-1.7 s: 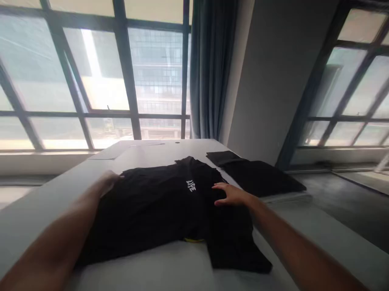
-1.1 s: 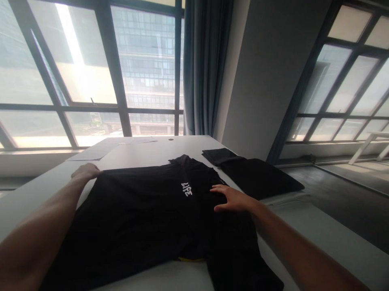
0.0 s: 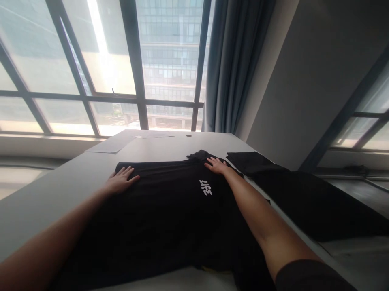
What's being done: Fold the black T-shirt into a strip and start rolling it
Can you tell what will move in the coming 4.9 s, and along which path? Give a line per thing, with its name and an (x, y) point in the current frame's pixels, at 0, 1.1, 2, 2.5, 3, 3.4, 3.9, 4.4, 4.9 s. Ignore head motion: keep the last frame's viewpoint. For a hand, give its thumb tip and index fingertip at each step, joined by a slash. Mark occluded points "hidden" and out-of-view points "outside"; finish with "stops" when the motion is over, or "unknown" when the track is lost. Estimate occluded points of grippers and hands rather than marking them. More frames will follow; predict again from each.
black printed T-shirt: (170, 210) (177, 204) (180, 211) (181, 209) (181, 209) (179, 209) (179, 209) (178, 209) (177, 206)
left hand: (138, 177)/(133, 168) outside/(91, 249) unknown
right hand: (205, 164)/(207, 159) (300, 271)/(267, 251) (273, 208)/(267, 211) (268, 223)/(264, 212) (276, 232)/(265, 210) (281, 234)/(269, 216) (240, 209)/(235, 192) (232, 198)/(230, 191) (186, 232)/(181, 212)

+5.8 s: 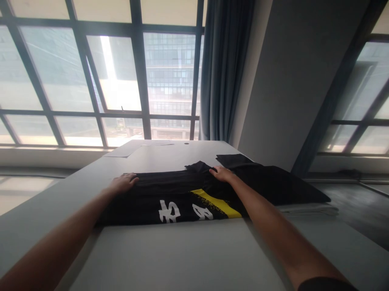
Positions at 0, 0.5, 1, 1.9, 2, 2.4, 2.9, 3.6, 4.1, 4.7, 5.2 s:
black printed T-shirt: (175, 196) (172, 202) (175, 196) (178, 202) (177, 201) (176, 201) (171, 199) (165, 182) (168, 183) (189, 196) (191, 198)
left hand: (138, 178)/(137, 175) (134, 176)/(137, 174) (125, 174)/(126, 174) (130, 196)/(130, 197) (135, 197)/(137, 191) (131, 203)/(132, 189) (124, 202)/(123, 189) (125, 204)/(128, 192) (142, 216)/(149, 201) (179, 250)/(187, 234) (169, 220)/(174, 222)
right hand: (209, 170)/(212, 167) (202, 168)/(204, 160) (225, 170)/(222, 167) (226, 199)/(224, 195) (220, 192)/(218, 183) (222, 212)/(222, 191) (209, 203)/(213, 191) (192, 169)/(197, 166) (190, 165)/(195, 160) (205, 192)/(201, 188) (216, 214)/(209, 216)

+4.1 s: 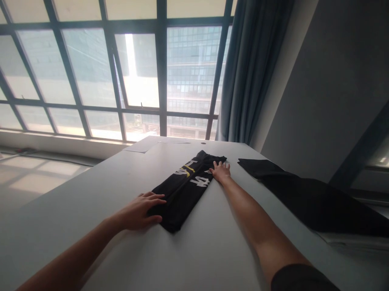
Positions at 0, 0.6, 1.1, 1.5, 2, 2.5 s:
black printed T-shirt: (187, 184) (212, 203) (216, 206) (218, 209) (227, 219) (215, 204)
left hand: (162, 219)/(169, 203) (205, 269)/(213, 250) (191, 228)/(195, 231) (193, 244)/(199, 234) (206, 245)/(203, 239) (199, 220)/(195, 200)
right hand: (210, 167)/(214, 161) (229, 200)/(224, 195) (246, 231)/(237, 231) (257, 239)/(247, 238) (269, 252)/(261, 247) (236, 217)/(235, 205)

